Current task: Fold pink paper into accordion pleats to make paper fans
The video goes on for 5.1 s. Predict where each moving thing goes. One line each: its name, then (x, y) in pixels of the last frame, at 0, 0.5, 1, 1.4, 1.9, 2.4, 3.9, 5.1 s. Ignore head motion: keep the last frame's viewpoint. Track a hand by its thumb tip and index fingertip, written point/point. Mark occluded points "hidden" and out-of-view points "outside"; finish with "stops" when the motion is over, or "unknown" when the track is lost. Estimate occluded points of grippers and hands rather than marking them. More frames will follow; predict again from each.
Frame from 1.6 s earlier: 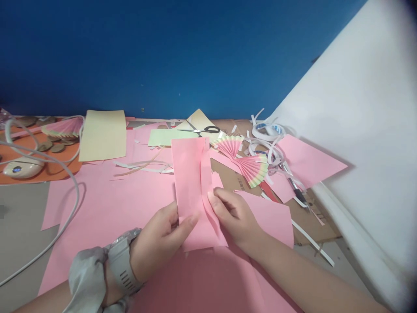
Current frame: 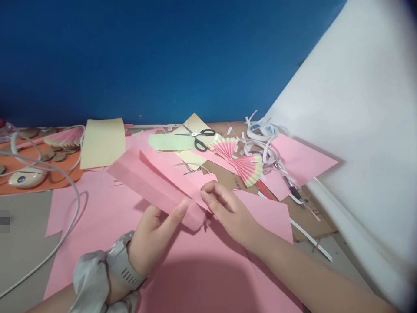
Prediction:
pink paper sheet with yellow-green edging: (164, 187) (206, 265) (199, 248) (194, 247) (205, 249) (207, 247) (206, 258) (203, 262)
left hand: (189, 205)/(197, 210) (210, 243)/(212, 263) (192, 208)/(192, 226) (189, 206)/(182, 222) (192, 207)/(189, 217) (182, 199)/(179, 223) (195, 212)/(190, 231) (195, 214)/(184, 235)
right hand: (204, 192)/(205, 202) (210, 210)/(207, 218) (202, 198)/(205, 207) (198, 214)/(195, 216) (193, 227)/(193, 221) (195, 234)/(190, 230) (193, 211)/(194, 221) (200, 208)/(204, 222)

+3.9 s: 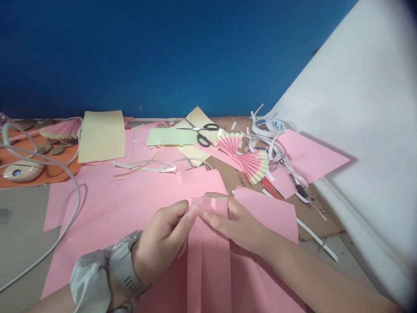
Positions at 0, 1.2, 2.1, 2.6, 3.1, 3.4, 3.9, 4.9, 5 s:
pink paper sheet with yellow-green edging: (209, 257) (206, 262) (199, 250) (197, 257) (199, 255) (198, 252) (208, 235) (202, 192) (198, 194)
left hand: (197, 210)/(193, 229) (198, 211)/(186, 233) (199, 210)/(186, 233) (204, 220)/(187, 234) (205, 221)/(187, 236) (202, 214)/(189, 232) (203, 222)/(182, 238) (175, 192)/(175, 186) (169, 184)/(172, 182)
right hand: (196, 209)/(197, 219) (203, 205)/(207, 220) (211, 194)/(212, 207) (206, 196)/(211, 207) (209, 191)/(208, 209) (208, 196)/(213, 210) (227, 171)/(229, 192) (245, 163)/(236, 155) (232, 171)/(233, 154)

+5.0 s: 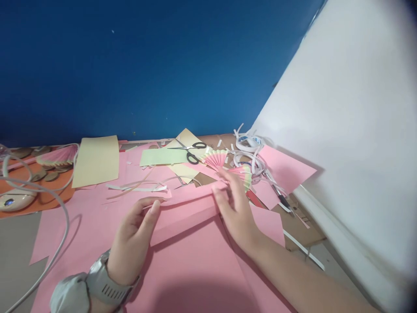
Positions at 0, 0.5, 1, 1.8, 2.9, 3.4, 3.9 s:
pink paper sheet with yellow-green edging: (186, 212) (193, 225) (202, 254) (200, 270) (187, 232) (177, 227) (188, 208)
left hand: (159, 205)/(163, 202) (178, 213)/(176, 200) (172, 209)/(176, 217) (170, 214)/(171, 232) (184, 227)/(181, 196) (167, 205)/(175, 204) (185, 233)/(179, 197)
right hand: (216, 188)/(216, 172) (200, 206)/(200, 211) (200, 216)/(217, 230) (208, 246)/(209, 258) (197, 205)/(213, 218) (199, 210)/(211, 225) (201, 202)/(211, 214)

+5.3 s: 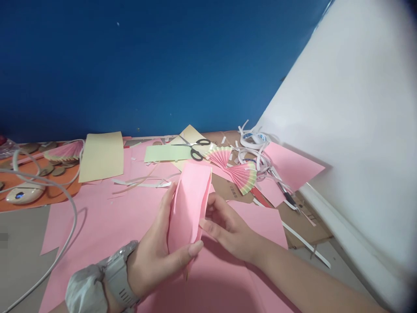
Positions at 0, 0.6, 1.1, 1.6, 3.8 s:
pink paper sheet with yellow-green edging: (189, 209) (195, 210) (204, 207) (195, 187) (198, 223)
left hand: (197, 237)/(175, 184) (187, 228)/(176, 187) (203, 246)/(181, 189) (170, 214)/(173, 193) (180, 215)/(196, 206)
right hand: (201, 219)/(199, 214) (201, 214)/(189, 210) (206, 232)/(198, 237) (226, 174)/(234, 189) (210, 211)/(223, 222)

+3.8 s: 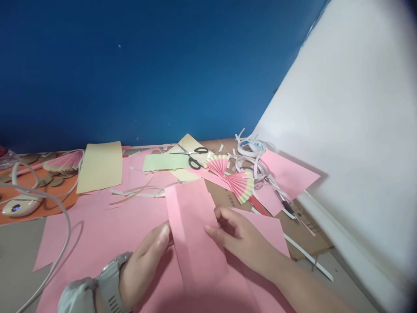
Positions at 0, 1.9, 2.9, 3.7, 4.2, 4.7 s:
pink paper sheet with yellow-green edging: (196, 235) (193, 213) (208, 227) (211, 227) (199, 215) (218, 270)
left hand: (178, 228)/(194, 217) (165, 215)/(169, 213) (174, 227)/(169, 240) (168, 219)/(172, 237) (173, 215)/(167, 198) (191, 241)/(181, 206)
right hand: (207, 223)/(221, 233) (225, 203)/(231, 212) (238, 216)/(253, 246) (253, 201)/(248, 222) (232, 210)/(227, 203) (212, 258)/(225, 257)

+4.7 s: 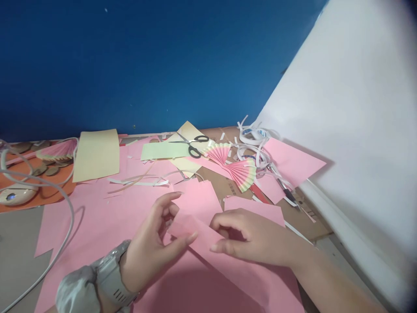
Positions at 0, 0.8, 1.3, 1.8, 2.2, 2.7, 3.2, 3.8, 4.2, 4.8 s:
pink paper sheet with yellow-green edging: (218, 256) (220, 260) (200, 228) (193, 222) (191, 207) (193, 205) (196, 219) (201, 228) (200, 218) (177, 220)
left hand: (190, 229)/(180, 195) (185, 215)/(190, 231) (166, 197)/(173, 203) unknown
right hand: (212, 245)/(225, 243) (203, 233)/(217, 242) (212, 220)/(221, 232) (216, 219)/(230, 229) (222, 200)/(228, 207) (225, 196)/(223, 192) (199, 236)/(187, 205) (200, 248)/(197, 206) (204, 236)/(199, 202) (201, 233)/(183, 208)

